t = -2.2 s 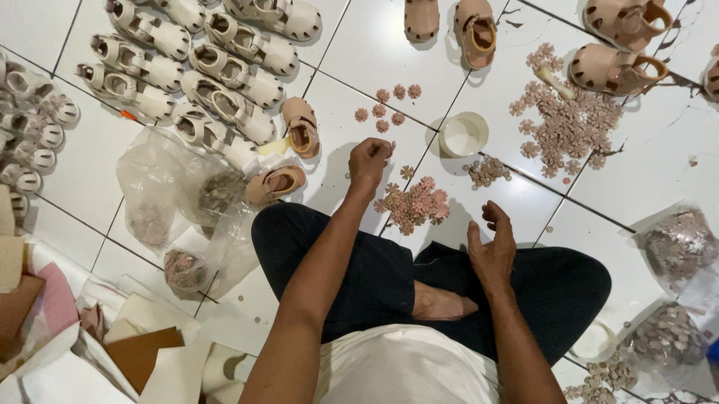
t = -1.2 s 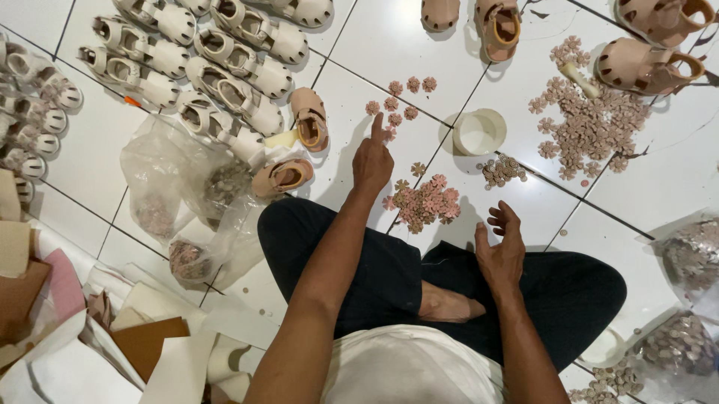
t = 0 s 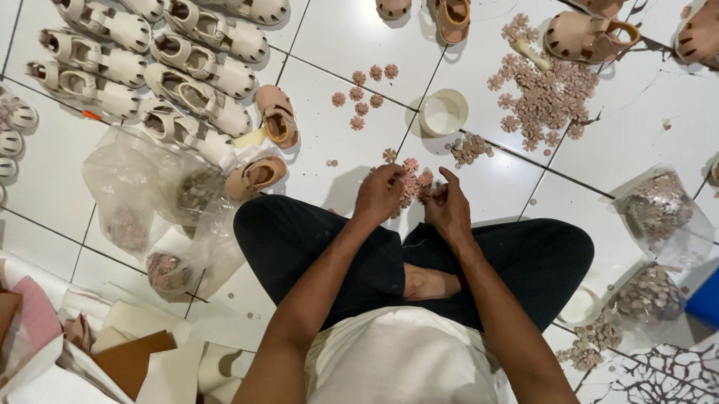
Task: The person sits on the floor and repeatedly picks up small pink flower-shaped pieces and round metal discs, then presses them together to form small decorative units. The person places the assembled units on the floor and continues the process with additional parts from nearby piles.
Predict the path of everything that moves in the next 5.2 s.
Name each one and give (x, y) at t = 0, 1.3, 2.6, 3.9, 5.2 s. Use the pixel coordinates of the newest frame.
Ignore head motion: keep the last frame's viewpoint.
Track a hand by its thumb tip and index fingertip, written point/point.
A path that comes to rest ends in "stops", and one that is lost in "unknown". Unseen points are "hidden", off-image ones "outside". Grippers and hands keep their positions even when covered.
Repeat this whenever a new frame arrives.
pink flower-shaped piece: (404, 174) (403, 185) (392, 177) (413, 175) (420, 177)
left hand: (406, 177)/(405, 169) (401, 182)/(403, 177) (389, 176)/(392, 170) (408, 174)/(415, 177) (417, 176)/(421, 178)
right hand: (423, 193)/(439, 160) (431, 178)/(444, 150) (437, 139)/(445, 132) (417, 195)/(420, 181) (419, 197)/(422, 181)

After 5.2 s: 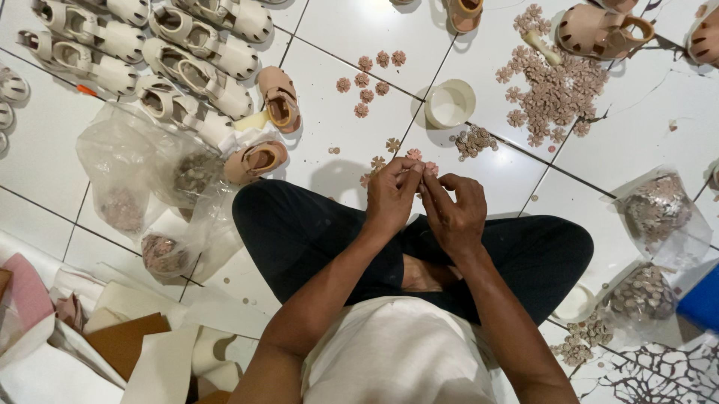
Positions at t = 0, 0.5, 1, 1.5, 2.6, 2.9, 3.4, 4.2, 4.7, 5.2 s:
pink flower-shaped piece: (424, 168) (410, 168) (407, 168) (425, 173) (433, 179) (431, 180) (428, 183) (435, 190) (369, 111) (335, 61)
small round metal disc: hidden hidden hidden (450, 181) (435, 178) (431, 180) hidden hidden hidden hidden
left hand: (421, 167)/(425, 170) (405, 165)/(412, 168) (401, 165)/(406, 171) (418, 166)/(423, 168) (429, 169)/(437, 172) (423, 170)/(433, 171) (428, 177)/(429, 175) (430, 188)/(431, 184) (371, 104)/(372, 103) (336, 57)/(335, 45)
right hand: (422, 188)/(426, 172) (494, 153)/(514, 130) (494, 143)/(513, 122) (456, 183)/(481, 159) (436, 184)/(459, 159) (440, 197)/(459, 177) (465, 194)/(493, 166) (442, 188)/(463, 156) (474, 189)/(500, 164) (484, 198)/(510, 179)

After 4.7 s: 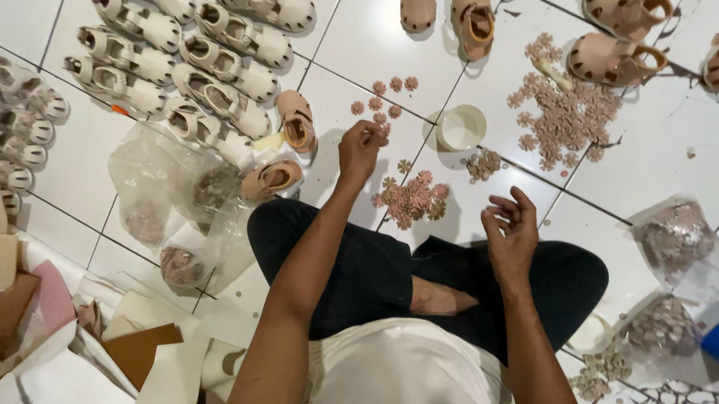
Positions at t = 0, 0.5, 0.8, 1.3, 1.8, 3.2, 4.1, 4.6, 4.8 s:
pink flower-shaped piece: (382, 135) (351, 86) (363, 84) stops
pink flower-shaped piece: hidden hidden hidden hidden (427, 183) (415, 142) (424, 155) (433, 155) (432, 158)
left hand: (384, 128)/(385, 126) (352, 82)/(352, 70) (362, 92)/(358, 99) (398, 159)/(395, 180) (423, 181)/(431, 166) (409, 140)/(415, 138) (415, 153)/(424, 151) (425, 156)/(436, 153) (427, 158)/(437, 154)
right hand: (485, 213)/(512, 189) (496, 221)/(522, 203) (494, 204)/(524, 184) (443, 193)/(457, 162) (447, 182)/(464, 160) (440, 144)/(456, 131) (442, 179)/(446, 165) (433, 172)/(435, 158) (434, 172)/(436, 156)

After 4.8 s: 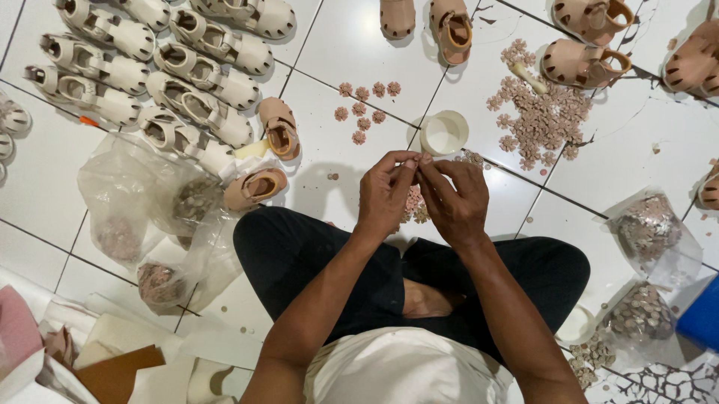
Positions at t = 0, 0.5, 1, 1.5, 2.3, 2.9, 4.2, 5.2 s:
pink flower-shaped piece: (418, 160) (420, 164) (424, 164) (407, 170) (421, 178) (431, 176) (452, 189) (496, 204)
small round metal disc: hidden hidden hidden hidden (478, 178) (436, 173) (449, 182) (481, 194)
left hand: (413, 161)/(422, 157) (410, 162)/(420, 159) (416, 169)/(422, 166) (394, 169)/(404, 169) (412, 177)/(420, 175) (423, 172)/(433, 170) (434, 180)/(449, 176) (476, 202)/(480, 189)
right hand: (420, 174)/(422, 159) (431, 185)/(442, 171) (421, 181)/(425, 168) (481, 181)/(497, 158) (475, 181)/(494, 164) (441, 177)/(464, 154) (486, 198)/(517, 171) (506, 194)/(530, 167)

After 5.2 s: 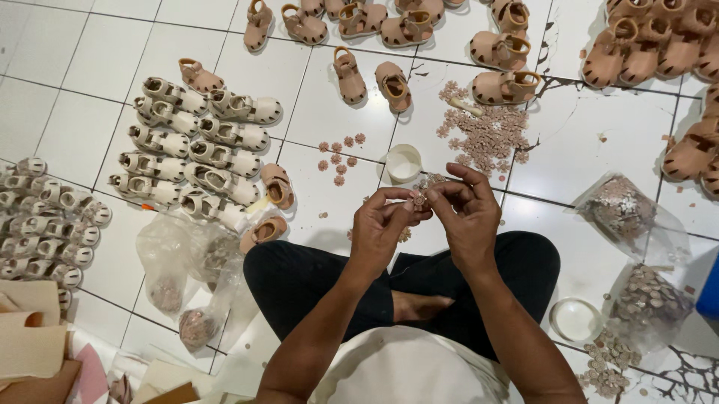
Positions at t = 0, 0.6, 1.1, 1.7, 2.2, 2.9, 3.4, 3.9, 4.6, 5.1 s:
pink flower-shaped piece: (418, 201) (408, 211) (397, 211) (350, 186) (369, 154) stops
pink flower-shaped piece: hidden hidden hidden hidden hidden hidden (386, 215) (404, 216) (398, 220) (373, 212)
small round metal disc: (419, 200) hidden hidden hidden hidden (368, 153) stops
left hand: (409, 205)/(414, 196) (407, 209)/(409, 204) (397, 207)/(397, 206) (348, 184)/(353, 182) (372, 146)/(373, 145) (365, 179)/(366, 182) (384, 213)/(386, 205) (400, 212)/(402, 216) (394, 212)/(400, 224) (364, 210)/(370, 209)
right hand: (432, 195)/(447, 171) (417, 205)/(437, 173) (408, 205)/(423, 176) (449, 205)/(460, 185) (480, 239)/(488, 224) (416, 232)/(423, 209) (403, 227)/(418, 200) (409, 214)/(424, 182) (401, 231)/(407, 201) (393, 182)/(405, 158)

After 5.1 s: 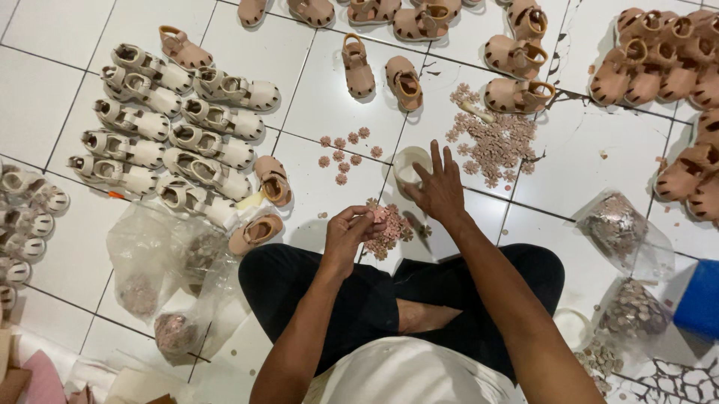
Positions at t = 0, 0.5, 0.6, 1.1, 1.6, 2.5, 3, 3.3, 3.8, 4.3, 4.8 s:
pink flower-shaped piece: (377, 215) (386, 204) (391, 200) (414, 197) (420, 202) (416, 208) (403, 212) (393, 212) (394, 211) (396, 199) (419, 197)
small round metal disc: hidden hidden hidden hidden hidden hidden hidden hidden hidden (462, 194) (426, 197)
left hand: (369, 213)/(374, 212) (377, 202)/(384, 201) (383, 198)/(390, 197) (406, 198)/(414, 191) (414, 207)/(422, 200) (407, 208)/(413, 203) (393, 213)/(400, 209) (383, 214)/(390, 210) (386, 211)/(391, 208) (389, 199)/(395, 196) (410, 196)/(421, 188)
right hand: (398, 184)/(411, 159) (406, 187)/(417, 173) (411, 193)/(419, 183) (419, 213)/(423, 199) (420, 218)/(424, 206) (437, 225)/(442, 209) (467, 200)/(484, 176) (455, 190)/(464, 166) (456, 196)/(465, 172) (460, 195)/(468, 175) (430, 201)/(457, 168)

